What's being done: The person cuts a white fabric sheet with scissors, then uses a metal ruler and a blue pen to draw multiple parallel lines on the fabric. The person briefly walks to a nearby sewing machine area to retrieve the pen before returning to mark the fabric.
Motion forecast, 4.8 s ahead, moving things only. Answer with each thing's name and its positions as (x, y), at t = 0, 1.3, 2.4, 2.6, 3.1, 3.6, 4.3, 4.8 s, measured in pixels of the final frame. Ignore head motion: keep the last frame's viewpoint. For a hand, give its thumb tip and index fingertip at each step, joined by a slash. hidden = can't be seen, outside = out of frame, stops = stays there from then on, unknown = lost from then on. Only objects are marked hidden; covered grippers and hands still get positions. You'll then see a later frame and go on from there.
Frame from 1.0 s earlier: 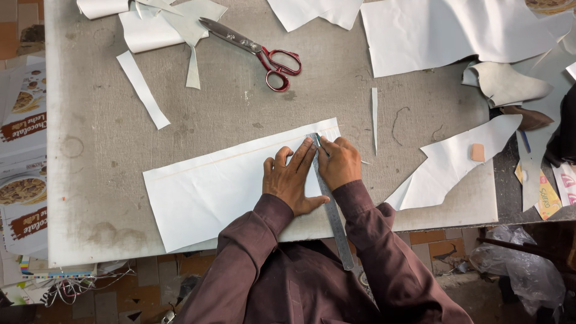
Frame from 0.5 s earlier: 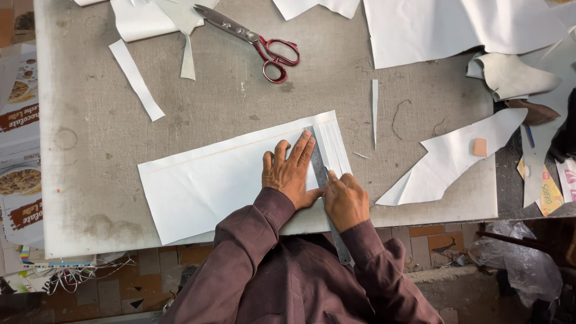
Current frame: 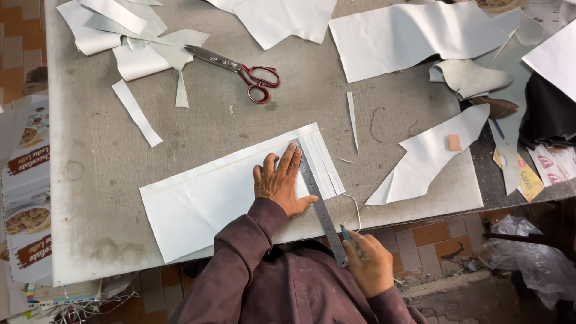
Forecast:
teal-blue pen-like cutter: (347, 237) (342, 251) (327, 147) (321, 151) (341, 241) (338, 241) (302, 149) (301, 149)
right hand: (346, 242)/(348, 228) (331, 254)/(341, 240) (326, 155)/(329, 146) (322, 159)/(324, 149) (324, 245)/(338, 230) (322, 246)/(335, 230) (304, 155)/(306, 146) (302, 154)/(303, 145)

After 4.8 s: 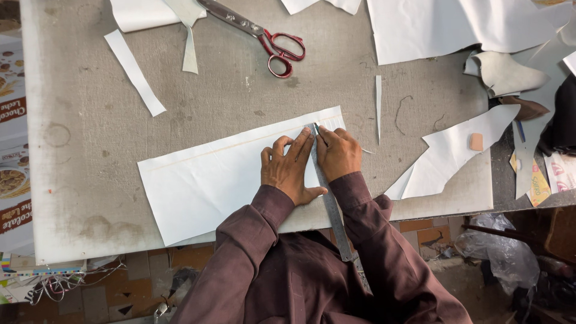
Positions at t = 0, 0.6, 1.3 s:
teal-blue pen-like cutter: (318, 131) (326, 168) (349, 246)
left hand: (323, 198)/(308, 135) (321, 196)/(308, 137) (320, 194)/(319, 144)
right hand: (318, 137)/(321, 127) (328, 176)/(329, 165) (334, 247)/(351, 230)

